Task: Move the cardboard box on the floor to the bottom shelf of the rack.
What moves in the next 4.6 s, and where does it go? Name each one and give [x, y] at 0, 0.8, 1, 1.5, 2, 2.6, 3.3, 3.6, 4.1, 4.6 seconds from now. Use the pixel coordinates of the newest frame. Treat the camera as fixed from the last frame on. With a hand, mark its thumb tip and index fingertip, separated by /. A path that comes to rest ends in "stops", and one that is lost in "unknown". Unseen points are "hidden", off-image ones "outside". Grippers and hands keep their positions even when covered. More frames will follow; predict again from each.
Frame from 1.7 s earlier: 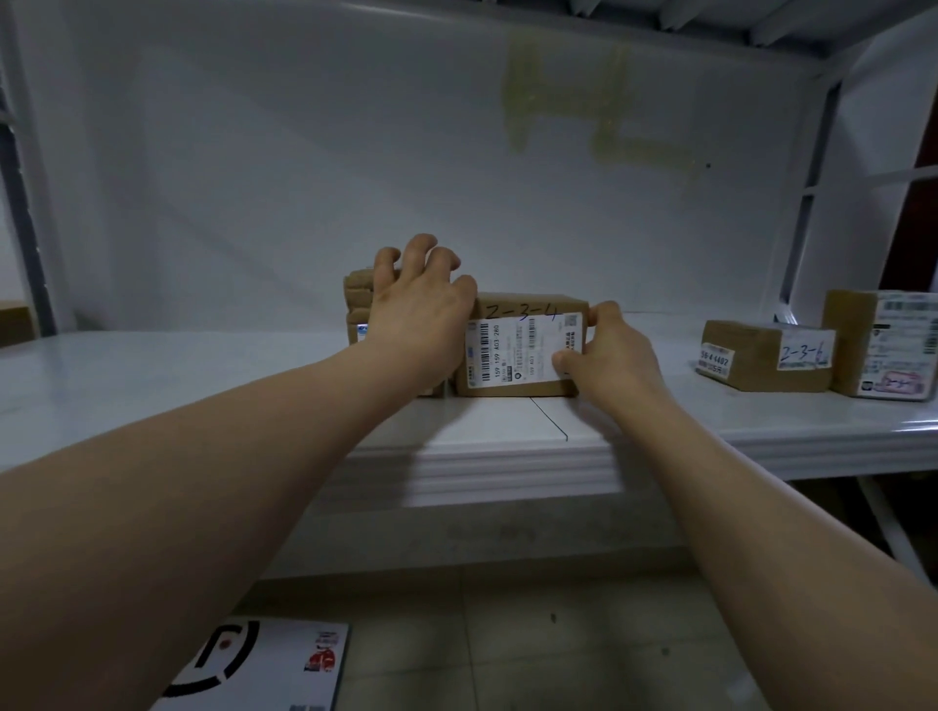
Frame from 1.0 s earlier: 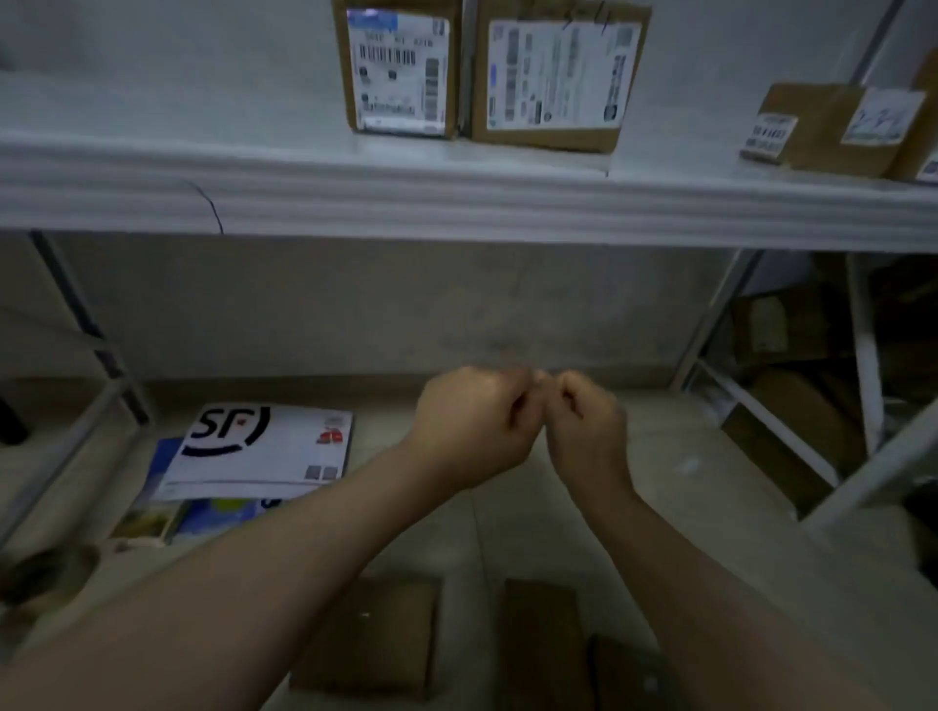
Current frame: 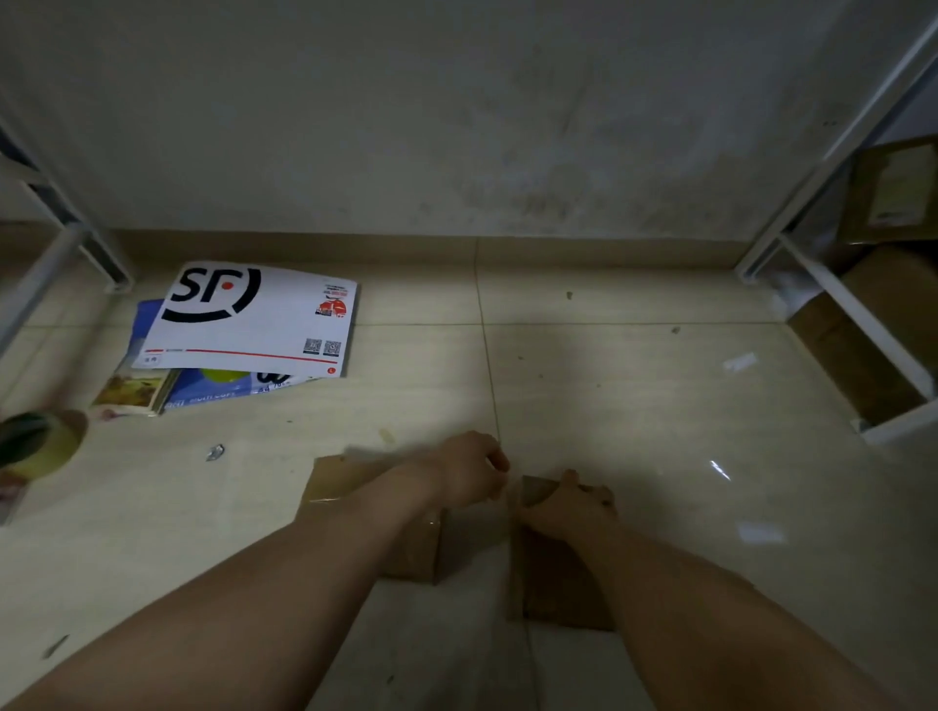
cardboard box marked 2-3-1: [564, 557] [477, 366] [404, 374] [403, 342] [358, 399] hidden hidden hidden outside outside
left hand: [501, 476]/[501, 470] [452, 404]/[441, 356] [392, 434]/[329, 286] [328, 371]/[278, 266] [312, 455]/[345, 315] unknown
right hand: [505, 505]/[574, 474] [563, 317]/[527, 309] [540, 267]/[505, 322] [489, 350]/[491, 304] [419, 305]/[443, 185] unknown

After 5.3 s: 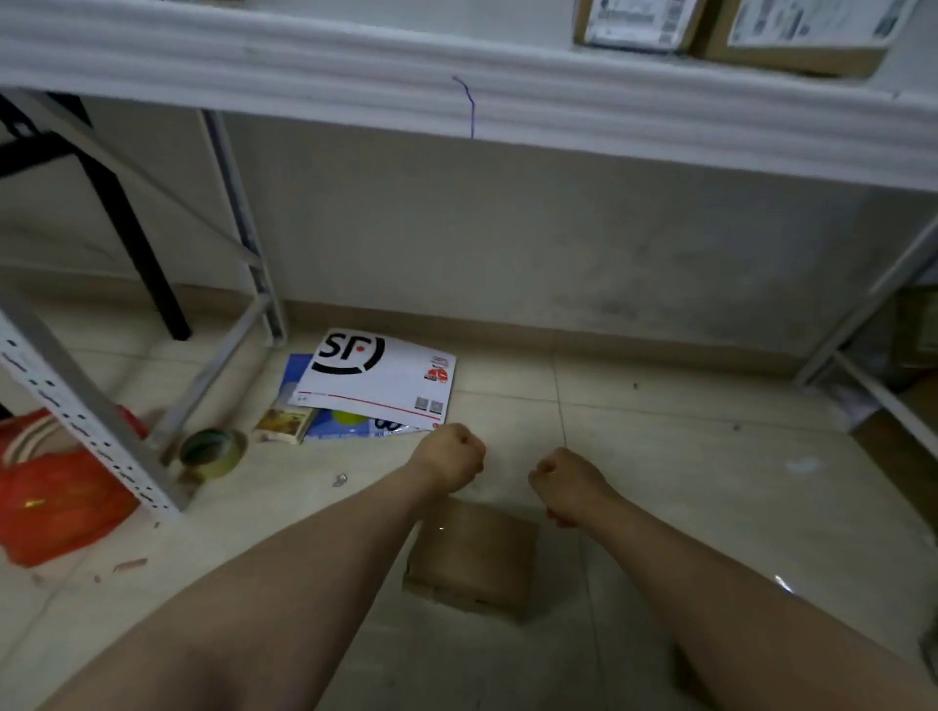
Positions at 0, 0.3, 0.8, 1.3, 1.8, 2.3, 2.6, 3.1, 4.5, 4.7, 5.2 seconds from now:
cardboard box marked 2-3-5: [473, 554] [484, 536] [502, 525] [504, 450] [500, 457] [483, 485] [508, 460] [559, 345] outside outside outside
left hand: [476, 450]/[481, 459] [435, 482]/[427, 492] [446, 459]/[450, 499] [457, 425]/[468, 446] [463, 435]/[469, 427] [464, 444]/[470, 438] [454, 378]/[468, 398] [462, 326]/[509, 308] outside outside outside
right hand: [532, 474]/[539, 491] [526, 536]/[535, 544] [547, 470]/[538, 506] [543, 429]/[558, 423] [544, 389]/[551, 378] [486, 462]/[483, 424] [520, 434]/[508, 419] [560, 306]/[532, 248] outside outside outside

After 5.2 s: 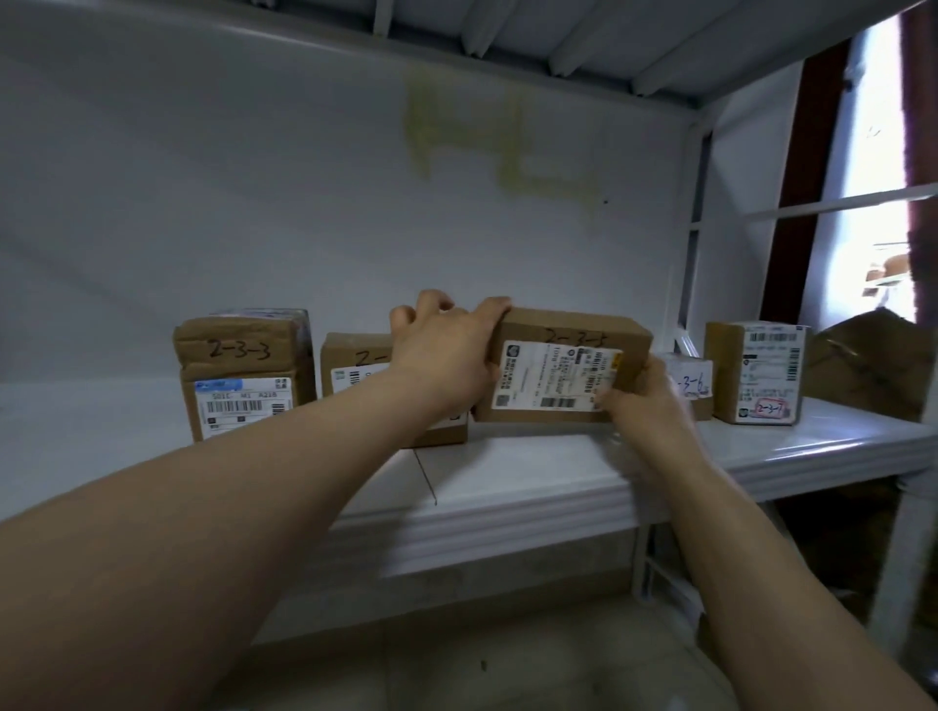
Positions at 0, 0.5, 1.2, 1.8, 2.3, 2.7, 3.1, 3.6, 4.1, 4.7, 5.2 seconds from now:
cardboard box marked 2-3-5: [564, 367] [543, 386] [539, 378] stops
left hand: [504, 352]/[511, 289] [498, 368]/[488, 311] outside outside outside outside outside outside outside outside outside
right hand: [600, 389]/[612, 366] [585, 389]/[609, 360] [451, 696]/outside outside outside outside outside outside outside outside outside

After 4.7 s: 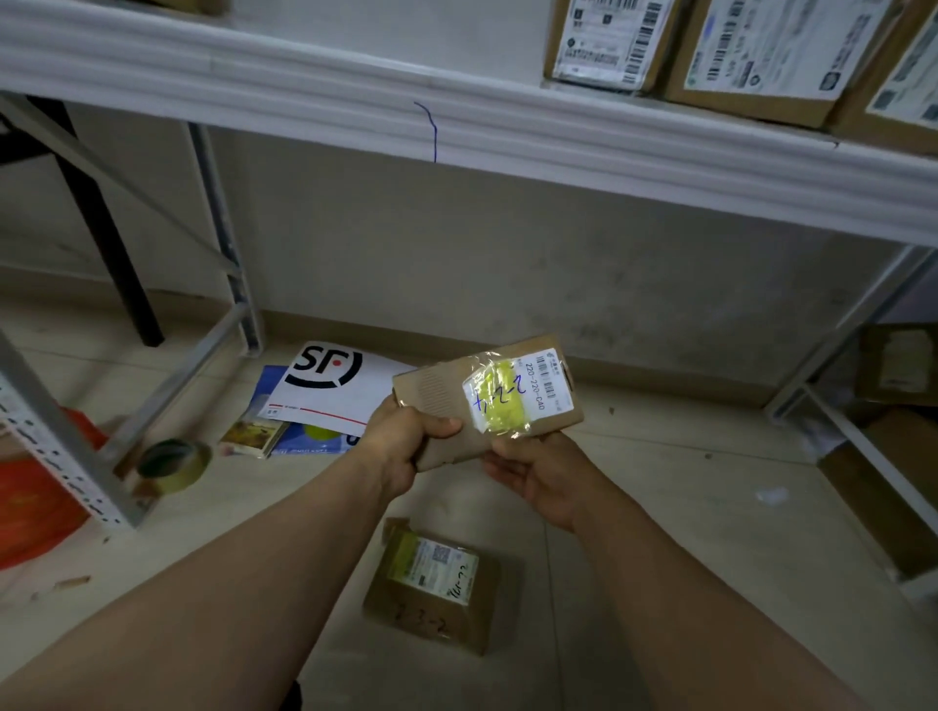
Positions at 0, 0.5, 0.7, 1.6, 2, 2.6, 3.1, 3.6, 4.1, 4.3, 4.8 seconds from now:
flat box with yellow tape marked 2-2-4: [487, 402] [481, 446] [486, 436] [534, 446] [546, 459] hidden hidden hidden hidden hidden hidden
left hand: [462, 431]/[443, 390] [470, 440]/[466, 425] [472, 432]/[475, 424] [467, 396]/[470, 385] [463, 431]/[466, 405] [626, 54]/outside unknown
right hand: [489, 443]/[492, 415] [506, 459]/[495, 435] [516, 414]/[505, 419] [535, 377]/[541, 402] [528, 373]/[533, 402] outside unknown

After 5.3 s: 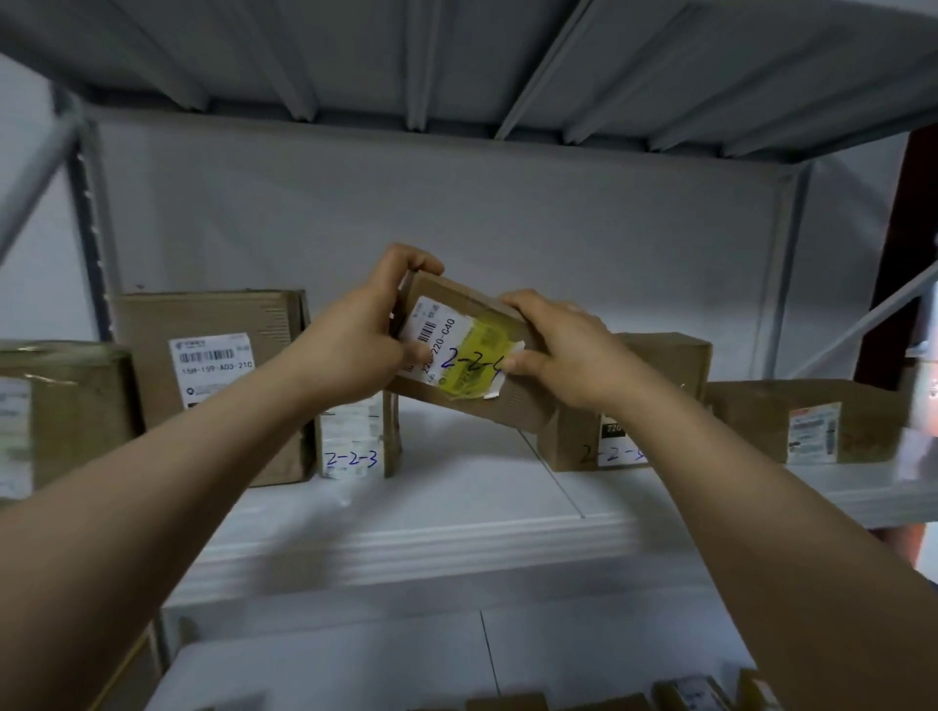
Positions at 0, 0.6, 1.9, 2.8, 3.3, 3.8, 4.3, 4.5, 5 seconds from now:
flat box with yellow tape marked 2-2-4: [476, 353] [487, 405] [470, 425] [459, 444] stops
left hand: [420, 350]/[436, 272] [378, 379]/[412, 334] [364, 404]/[397, 354] [384, 408]/[399, 391] outside outside outside outside outside
right hand: [504, 363]/[495, 308] [500, 385]/[477, 361] [481, 402]/[455, 382] [420, 400]/[418, 400] [382, 627]/[434, 659] outside outside outside outside

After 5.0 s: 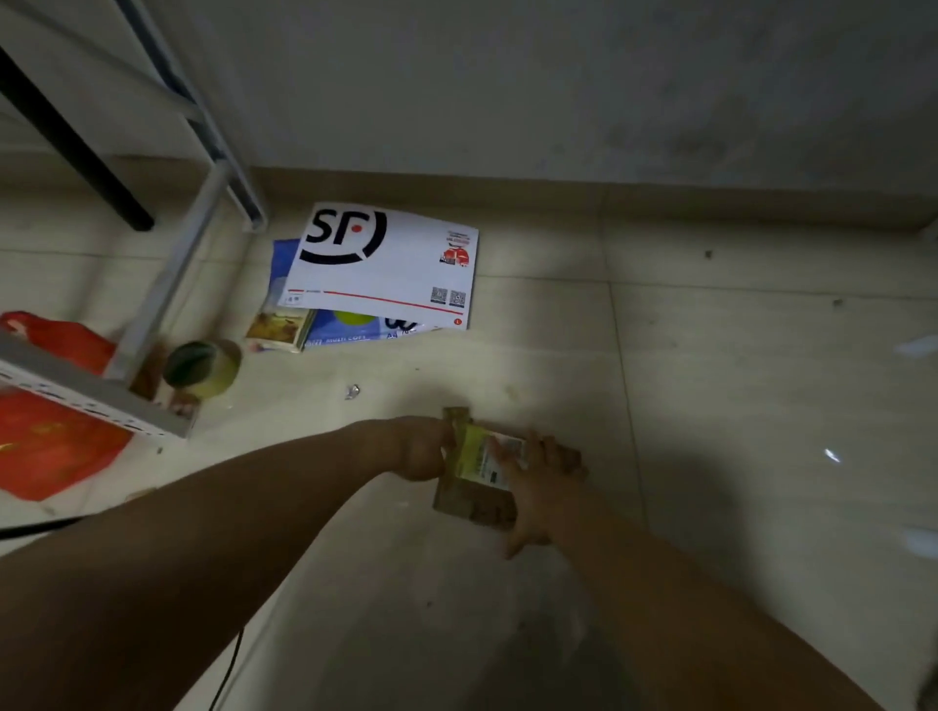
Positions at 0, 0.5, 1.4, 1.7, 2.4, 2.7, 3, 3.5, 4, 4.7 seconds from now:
cardboard box marked 2-3-2: [495, 472] [531, 417] hidden hidden hidden hidden hidden hidden hidden hidden
left hand: [442, 465]/[454, 446] [507, 331]/[479, 365] unknown
right hand: [500, 551]/[495, 433] [523, 421]/[514, 432] unknown

